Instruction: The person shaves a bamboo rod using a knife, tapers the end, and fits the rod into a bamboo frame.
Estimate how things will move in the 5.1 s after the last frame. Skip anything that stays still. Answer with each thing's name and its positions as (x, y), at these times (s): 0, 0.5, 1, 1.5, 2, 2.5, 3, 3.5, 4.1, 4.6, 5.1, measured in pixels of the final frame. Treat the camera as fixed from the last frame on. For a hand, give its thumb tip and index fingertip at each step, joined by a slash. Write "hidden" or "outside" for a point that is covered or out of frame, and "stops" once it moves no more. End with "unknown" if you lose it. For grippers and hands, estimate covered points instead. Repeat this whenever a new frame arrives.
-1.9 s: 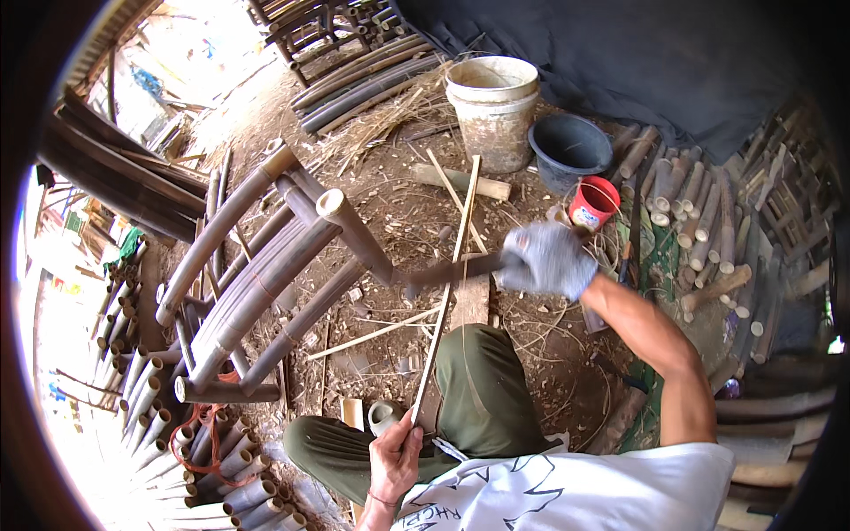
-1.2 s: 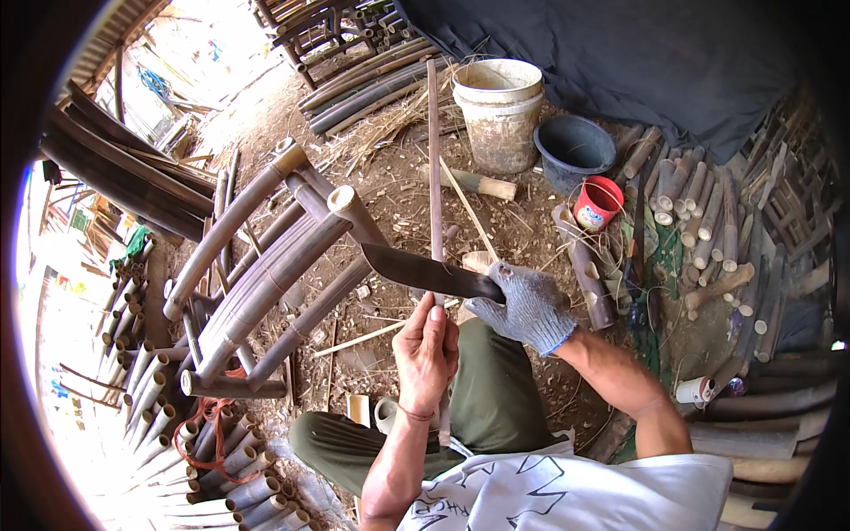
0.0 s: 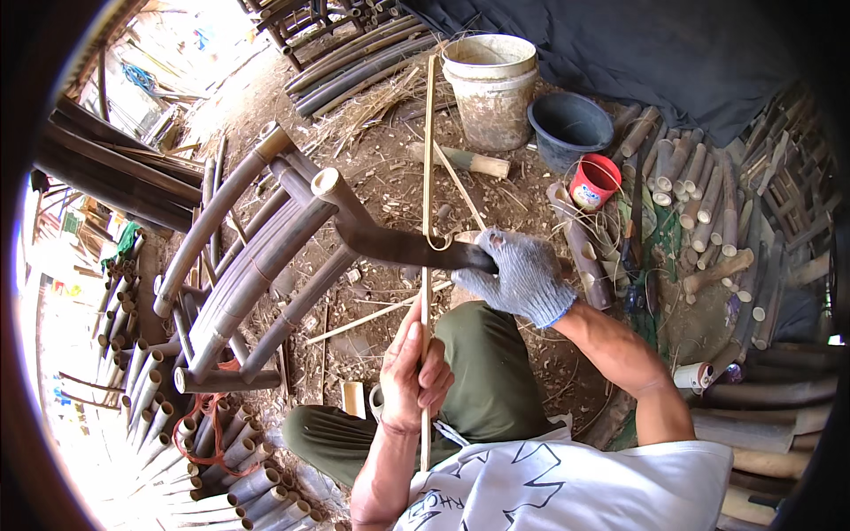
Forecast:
machete knife with wooden handle: (456, 255) (556, 141) (440, 280) (512, 157) (561, 184) (503, 284) (478, 268) (433, 188) (430, 207) (453, 201) (430, 302)
thin bamboo strip: (426, 265) (450, 328) (431, 267) (463, 314) (429, 323) (406, 323) (404, 318) (385, 237) (399, 260) (423, 283) (410, 255)
left hand: (410, 329)/(425, 293) (396, 458)/(416, 428) (428, 320)/(433, 293) (430, 417)/(436, 389) (399, 389)/(408, 377) (394, 326)/(403, 340) (394, 318)/(405, 333) (396, 235)/(391, 217) (404, 306)/(410, 289) (418, 362)/(418, 343) (407, 317)/(413, 292)
right hand: (461, 272)/(485, 254) (542, 159)/(554, 181) (458, 302)/(484, 284) (520, 190)/(542, 205) (557, 195)/(565, 220) (512, 294)/(516, 293) (495, 280)/(498, 281) (428, 212)/(431, 227) (444, 231)/(465, 225) (464, 216)/(489, 218) (440, 314)/(471, 291)

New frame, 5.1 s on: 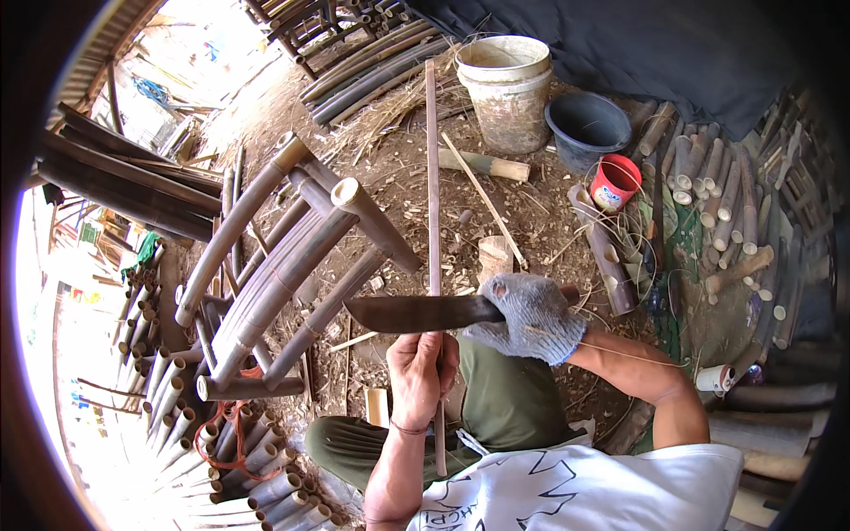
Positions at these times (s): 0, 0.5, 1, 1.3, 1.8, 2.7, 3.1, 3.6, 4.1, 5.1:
machete knife with wooden handle: (454, 312) (507, 169) (576, 133) (465, 306) (603, 130) (591, 149) (573, 274) hidden hidden hidden
thin bamboo strip: (434, 265) (463, 298) (481, 299) (457, 273) (457, 318) (404, 317) (228, 312) (231, 304) (238, 285) (233, 287)
left hand: (432, 328)/(437, 303) (444, 396)/(446, 368) (448, 392)/(458, 366) (435, 323)/(457, 299) (426, 415)/(451, 390) (386, 405)/(403, 397) (223, 315)/(222, 321) (223, 313)/(221, 318) (232, 292)/(227, 295) (224, 292)/(220, 305)
right hand: (465, 325)/(496, 300) (525, 207)/(539, 212) (570, 167)/(577, 187) (478, 318)/(511, 293) (595, 151)/(591, 185) (588, 157)/(596, 180) (575, 288)/(585, 275) (396, 182)/(409, 166) (336, 182)/(355, 190) (286, 244)/(286, 230)

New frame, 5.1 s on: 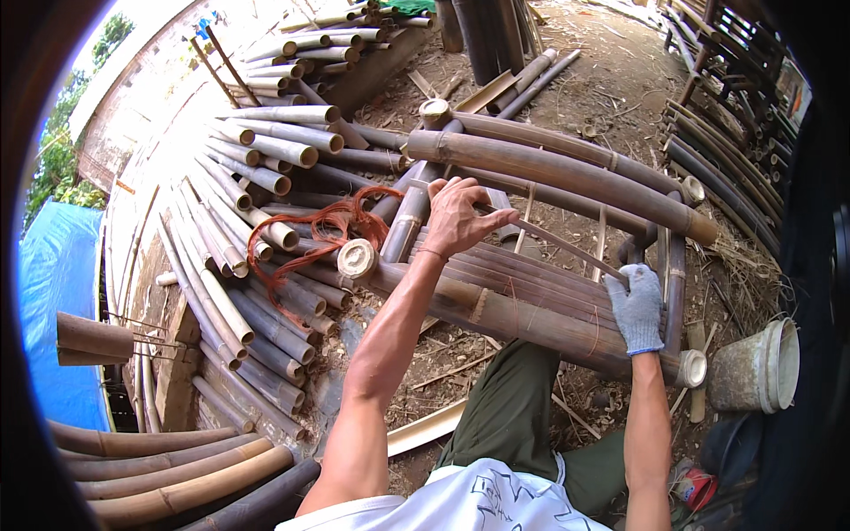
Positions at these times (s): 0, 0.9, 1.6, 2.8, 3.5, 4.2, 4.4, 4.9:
machete knife with wooden handle: hidden hidden hidden (609, 508) (611, 456) (611, 452) (616, 453) (633, 453)
thin bamboo strip: (521, 224) (522, 254) hidden hidden hidden hidden hidden hidden
thin bamboo strip: (693, 369) (693, 369) (693, 369) (559, 398) (551, 429) stops
left hand: (515, 224)/(483, 211) (493, 229)/(492, 200) (526, 259)/(522, 243) (668, 471)/(647, 476) (674, 480)/(647, 488) stops
right hand: (609, 283)/(623, 273) (611, 274)/(626, 260) (655, 454)/(659, 457) (598, 511)/(612, 509) (604, 469)/(603, 474) (605, 467)/(604, 472) (608, 469)/(605, 472) (622, 472)/(620, 470)

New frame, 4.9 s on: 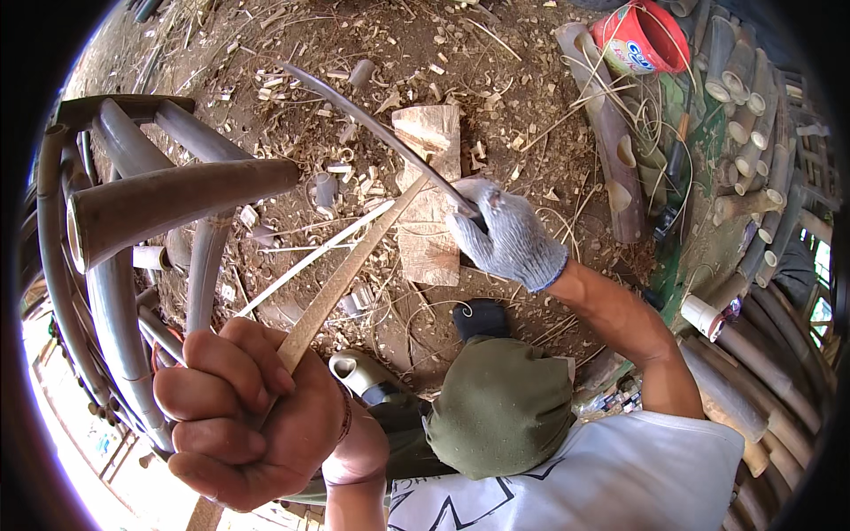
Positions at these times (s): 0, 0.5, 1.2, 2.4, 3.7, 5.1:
machete knife with wooden handle: (425, 170) (477, 183) (463, 193) hidden (554, 447) outside
thin bamboo strip: (303, 335) (239, 163) (323, 330) (421, 225) (377, 218) (331, 164)
left hand: (175, 465)/(251, 449) (304, 143)/(277, 104) (330, 317)/(363, 346) (484, 511)/(494, 469) (395, 496)/(387, 476) outside/(344, 521)
right hand: (448, 216)/(458, 203) (490, 212)/(503, 199) (481, 221)/(490, 207) unknown

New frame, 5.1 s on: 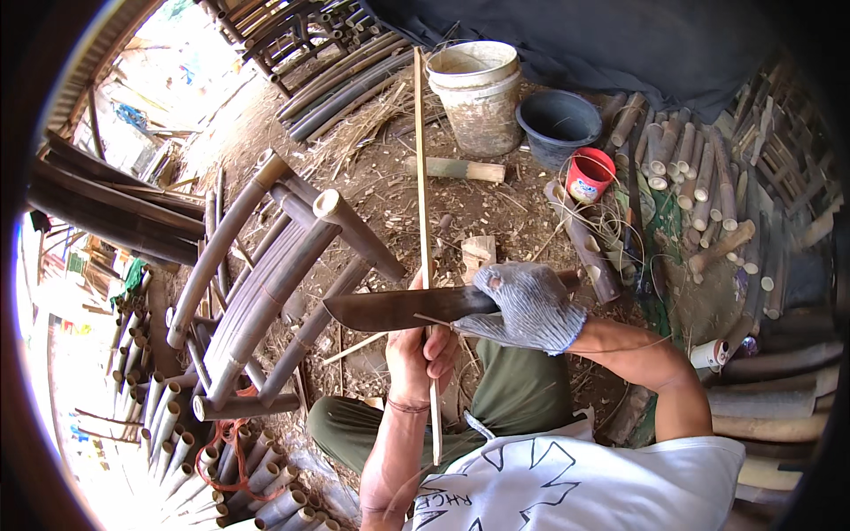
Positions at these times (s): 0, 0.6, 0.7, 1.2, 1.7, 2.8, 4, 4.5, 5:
machete knife with wooden handle: (438, 305) (529, 136) (571, 114) (461, 241) (530, 175) (480, 199) (466, 279) (525, 163) (489, 235)
thin bamboo strip: (426, 259) (456, 328) (432, 324) (443, 273) (348, 285) (446, 287) (443, 253) (464, 317) (440, 284)
left hand: (410, 299)/(429, 270) (415, 433)/(439, 406) (404, 443)/(428, 412) (441, 324)/(449, 302) (383, 344)/(388, 329) (445, 365)/(438, 343) (443, 306)/(449, 284) (450, 403)/(449, 374) (426, 353)/(448, 327)
right hand: (460, 322)/(485, 293) (533, 156)/(549, 172) (571, 126)/(579, 150) (470, 266)/(501, 255) (512, 161)/(524, 185) (491, 221)/(520, 216) (485, 297)/(510, 282) (536, 191)/(556, 200) (508, 263)/(531, 255)

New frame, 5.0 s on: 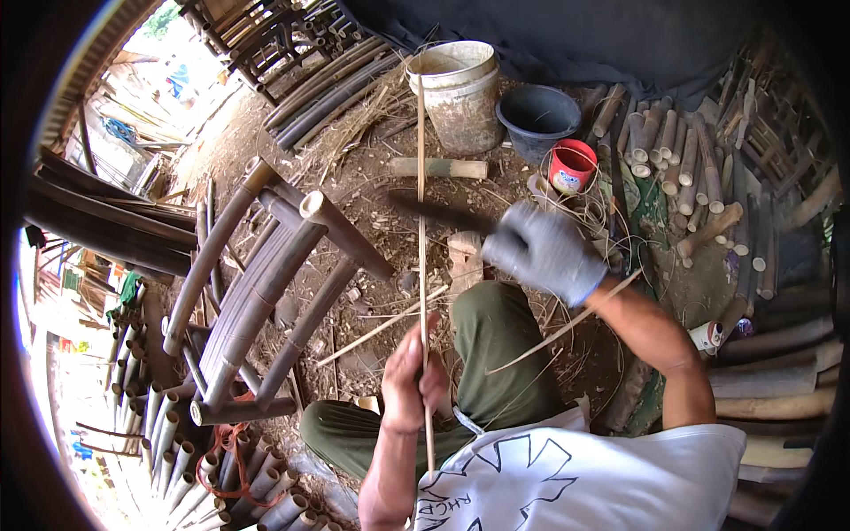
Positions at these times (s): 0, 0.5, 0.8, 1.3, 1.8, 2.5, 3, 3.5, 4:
machete knife with wooden handle: (467, 222) (489, 177) (543, 176) (487, 184) (555, 242) hidden hidden hidden hidden
thin bamboo strip: (422, 272) (455, 287) (427, 305) (462, 299) (217, 338) (218, 310) (238, 302) (236, 320) (231, 311)
left hand: (411, 339)/(432, 314) (432, 363)/(451, 333) (418, 378)/(433, 352) (453, 371)/(461, 339) (219, 381)/(219, 374) (199, 322)/(199, 325) (235, 302)/(231, 304) (221, 322)/(217, 332) (221, 313)/(224, 328)
right hand: (486, 247)/(510, 239) (504, 197)/(532, 200) (532, 172)/(545, 190) (500, 212)/(527, 208) (558, 262)/(569, 254) (305, 189)/(314, 187) (306, 193)/(320, 194) (257, 262)/(246, 243) (259, 261)/(255, 254)

